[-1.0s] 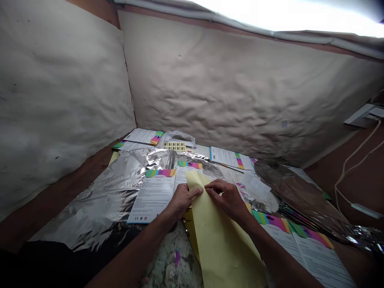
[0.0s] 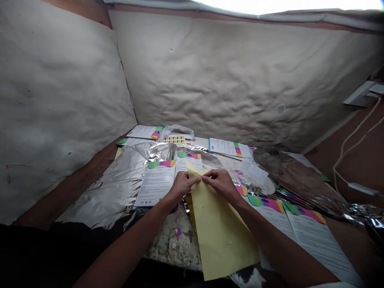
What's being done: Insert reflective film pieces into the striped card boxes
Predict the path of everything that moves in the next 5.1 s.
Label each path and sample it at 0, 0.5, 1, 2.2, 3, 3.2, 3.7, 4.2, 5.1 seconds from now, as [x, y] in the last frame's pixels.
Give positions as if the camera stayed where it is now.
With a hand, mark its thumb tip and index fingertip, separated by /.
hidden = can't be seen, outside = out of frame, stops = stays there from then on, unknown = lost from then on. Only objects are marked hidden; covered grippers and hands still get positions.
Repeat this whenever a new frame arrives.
yellow sticker backing sheet: [221, 226] [211, 216] [196, 201] [196, 205] outside outside [285, 246] [284, 239] [265, 261]
left hand: [203, 178]/[202, 180] [195, 178]/[197, 174] [183, 187]/[181, 181] [183, 189]/[179, 182] [187, 211]/[192, 201] [186, 229]/[188, 218] [235, 200]/[229, 198] [235, 185]/[229, 188] [236, 220]/[235, 224]
right hand: [202, 178]/[202, 180] [208, 159]/[209, 163] [163, 161]/[162, 163] [163, 173]/[158, 174] [241, 259]/[226, 220] outside/[233, 238] [293, 221]/[275, 196] [239, 187]/[232, 186] [261, 203]/[258, 205]

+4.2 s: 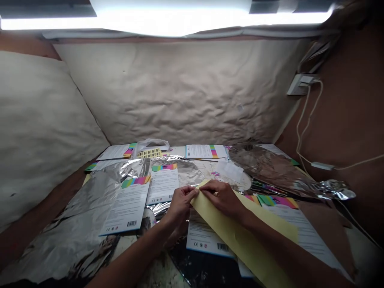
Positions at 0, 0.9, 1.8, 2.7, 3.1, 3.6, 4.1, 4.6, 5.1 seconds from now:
yellow sticker backing sheet: [249, 236] [230, 267] [239, 267] [238, 268] [237, 270] [235, 277] [226, 258] [232, 238] [219, 237]
left hand: [201, 189]/[199, 193] [203, 228]/[204, 232] [199, 241]/[205, 238] [200, 244]/[201, 247] [200, 246]/[202, 248] [197, 247]/[199, 248] [190, 207]/[189, 211] [190, 207]/[191, 209] [189, 203]/[190, 206]
right hand: [204, 190]/[198, 191] [226, 202]/[226, 205] [248, 206]/[244, 205] [244, 206]/[242, 207] [247, 221]/[240, 207] [209, 207]/[204, 195] [221, 208]/[220, 183] [212, 189]/[206, 172] [193, 205]/[187, 206]

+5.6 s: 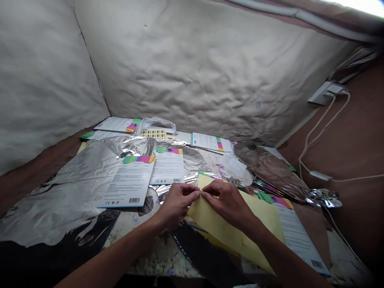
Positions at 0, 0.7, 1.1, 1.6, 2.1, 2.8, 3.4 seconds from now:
yellow sticker backing sheet: [239, 222] [238, 248] [239, 236] [238, 235] [236, 234] [232, 219] [212, 130]
left hand: [206, 192]/[204, 195] [218, 217]/[212, 220] [217, 212]/[211, 215] unknown
right hand: [205, 193]/[202, 195] [291, 201]/[288, 203] [287, 205]/[284, 204] [285, 204]/[280, 204] [281, 208]/[276, 206] [268, 240]/[258, 211] [296, 177]/[295, 162]

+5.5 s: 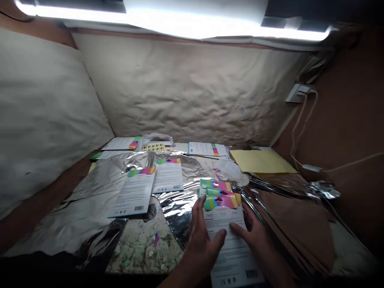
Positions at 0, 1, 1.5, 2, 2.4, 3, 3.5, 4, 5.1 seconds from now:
striped card box: [134, 192] [143, 165] [205, 184] [198, 196] [196, 193] stops
striped card box: [231, 238] [200, 171] hidden hidden hidden hidden hidden hidden hidden
striped card box: [221, 194] [182, 152] hidden hidden hidden hidden hidden hidden hidden
striped card box: [216, 185] [211, 139] hidden hidden hidden hidden hidden hidden hidden
white paper strip: hidden hidden hidden hidden [224, 165] [200, 152] [202, 157] [204, 152] [170, 166]
left hand: [219, 231]/[203, 198] [134, 164]/[132, 159] [204, 198]/[199, 178] [190, 196]/[183, 171] [185, 191]/[181, 171] [198, 148]/[197, 146] [199, 150]/[197, 154] [203, 147]/[193, 138] [163, 163]/[163, 158]
right hand: [228, 220]/[228, 202] [207, 165]/[201, 163] [209, 191]/[209, 173] [200, 189]/[203, 176] [227, 169]/[231, 163] [200, 151]/[200, 152] [202, 149]/[200, 147] [204, 144]/[205, 144] [162, 137]/[165, 135]

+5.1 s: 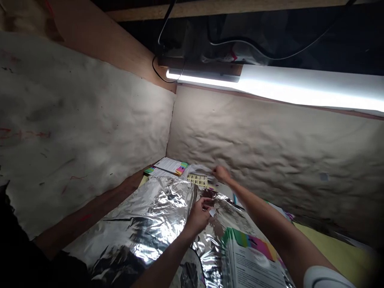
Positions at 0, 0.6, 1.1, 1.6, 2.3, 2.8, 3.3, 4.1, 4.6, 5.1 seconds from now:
striped card box: [255, 262] [255, 262] [255, 262] outside outside [299, 275] [278, 271] [256, 251] [245, 232] [251, 235]
white paper strip: [212, 211] [247, 215] outside outside [252, 262] hidden hidden [232, 247] [222, 236] [226, 239]
left hand: [214, 209]/[213, 201] [229, 217]/[226, 187] [261, 273]/[258, 266] [254, 274]/[245, 248] [254, 276]/[236, 237] outside/[267, 235] [277, 284]/[253, 241] [256, 250]/[237, 229] [246, 239]/[229, 219] [243, 247]/[234, 226]
right hand: [211, 173]/[213, 171] [300, 227]/[295, 226] outside outside/[276, 260] outside/[271, 271] outside/[291, 264] [290, 284]/[278, 255] [268, 248]/[265, 212] [260, 234]/[255, 216] [272, 254]/[260, 237]

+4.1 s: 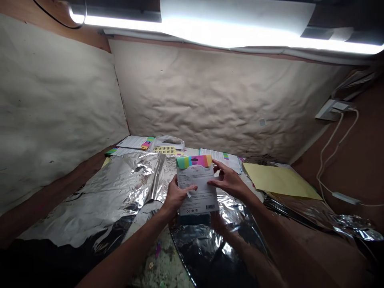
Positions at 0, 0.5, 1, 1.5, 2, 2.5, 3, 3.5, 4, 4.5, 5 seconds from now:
striped card box: [197, 186] [188, 176] [189, 176] [194, 181] [197, 185] [196, 187] [195, 186] [208, 174] [200, 182] [197, 183] [195, 186]
white paper strip: [191, 190] [182, 185] [186, 186] [190, 188] [194, 189] [187, 195] [187, 193] [177, 167] [179, 183] [192, 184] [192, 187]
left hand: [198, 185]/[189, 177] [189, 180]/[181, 170] [188, 186]/[183, 175] [193, 190]/[189, 178] [196, 192]/[192, 180] [195, 194]/[192, 182] [194, 191]/[191, 180] [175, 172]/[175, 169] [186, 175]/[191, 179] [189, 181]/[192, 178] [191, 183]/[191, 179]
right hand: [208, 181]/[210, 159] [200, 174]/[202, 163] [200, 183]/[198, 175] [204, 186]/[198, 181] [200, 190]/[197, 185] [200, 189]/[195, 182] [199, 186]/[195, 181] [213, 172]/[209, 170] [205, 178]/[202, 176] [202, 180]/[199, 177] [199, 184]/[198, 182]

